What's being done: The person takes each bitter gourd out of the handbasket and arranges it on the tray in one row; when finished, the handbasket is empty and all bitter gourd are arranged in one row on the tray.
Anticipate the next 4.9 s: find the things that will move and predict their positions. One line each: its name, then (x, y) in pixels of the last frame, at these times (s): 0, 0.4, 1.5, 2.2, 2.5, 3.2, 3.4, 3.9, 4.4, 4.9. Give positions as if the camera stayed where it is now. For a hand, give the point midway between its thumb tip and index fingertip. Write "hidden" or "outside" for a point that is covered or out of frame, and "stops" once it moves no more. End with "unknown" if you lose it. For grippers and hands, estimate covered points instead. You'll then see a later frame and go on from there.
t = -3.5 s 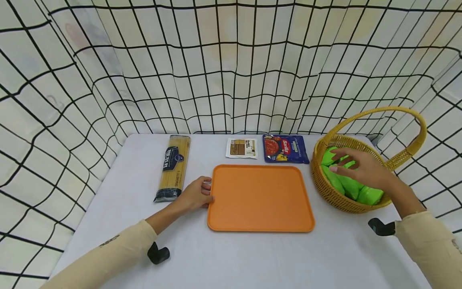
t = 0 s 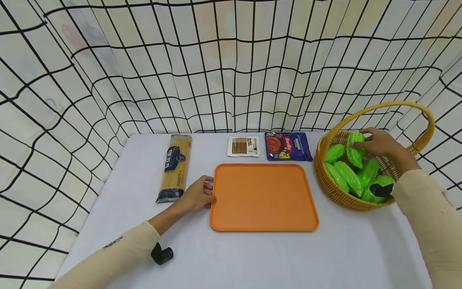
green bitter gourd: (355, 150) (356, 147) (358, 155) (348, 174) (334, 181) (298, 189) (287, 189) (272, 186) (261, 183) (250, 176)
right hand: (345, 137) (346, 133) (349, 140) (339, 157) (325, 163) (284, 171) (273, 172) (258, 169) (248, 167) (239, 162)

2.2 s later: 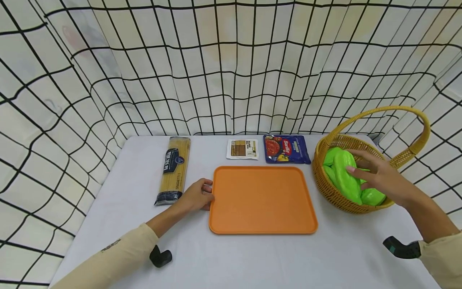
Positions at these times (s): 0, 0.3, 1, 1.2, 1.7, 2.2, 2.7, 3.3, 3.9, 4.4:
green bitter gourd: (346, 177) (333, 184) (298, 192) (287, 191) (272, 188) (261, 185) (249, 179) (240, 180) (230, 180) (224, 179)
right hand: (338, 160) (324, 166) (284, 174) (272, 174) (258, 171) (248, 169) (239, 165) (230, 168) (221, 168) (217, 166)

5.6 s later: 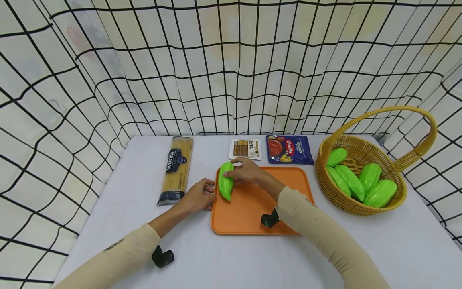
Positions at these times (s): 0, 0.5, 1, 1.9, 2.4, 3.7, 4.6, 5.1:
right hand: (218, 168) (222, 168) (231, 165) (263, 169) (296, 178) (333, 158) (332, 169) (333, 167)

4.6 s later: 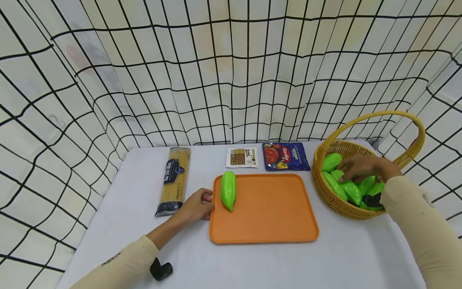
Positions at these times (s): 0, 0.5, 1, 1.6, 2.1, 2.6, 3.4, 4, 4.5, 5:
green bitter gourd: (348, 186) (347, 184) (350, 178) (351, 174) (350, 179) (342, 188) (301, 198) (277, 194) (266, 191) (259, 188)
right hand: (327, 174) (329, 171) (333, 165) (335, 158) (335, 162) (328, 170) (286, 180) (263, 177) (254, 174) (247, 173)

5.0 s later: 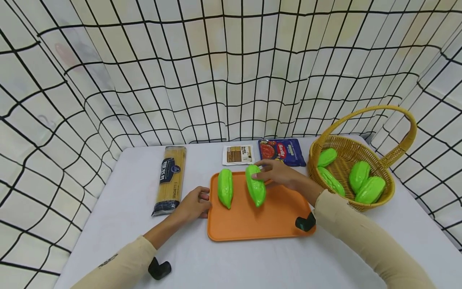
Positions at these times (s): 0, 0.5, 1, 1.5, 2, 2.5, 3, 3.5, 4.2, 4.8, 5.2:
green bitter gourd: (256, 185) (249, 184) (244, 185) (238, 186) stops
right hand: (243, 171) (238, 172) (234, 172) (228, 173) (227, 174) (226, 175) (230, 172) (243, 168) (270, 168) (291, 169) (310, 165)

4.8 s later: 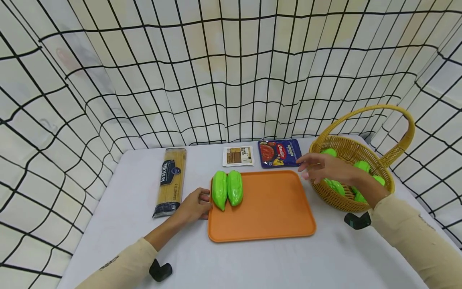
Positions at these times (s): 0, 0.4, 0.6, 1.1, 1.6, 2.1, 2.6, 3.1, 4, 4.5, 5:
green bitter gourd: (328, 153) (328, 153) (328, 153) (328, 153) (328, 153) (328, 153) (326, 157) (325, 156) (327, 150) (334, 147) (336, 149)
right hand: (291, 170) (309, 165) (316, 159) (320, 146) (320, 146) (320, 149) (315, 152) (314, 151) (317, 140) (325, 136) (328, 136)

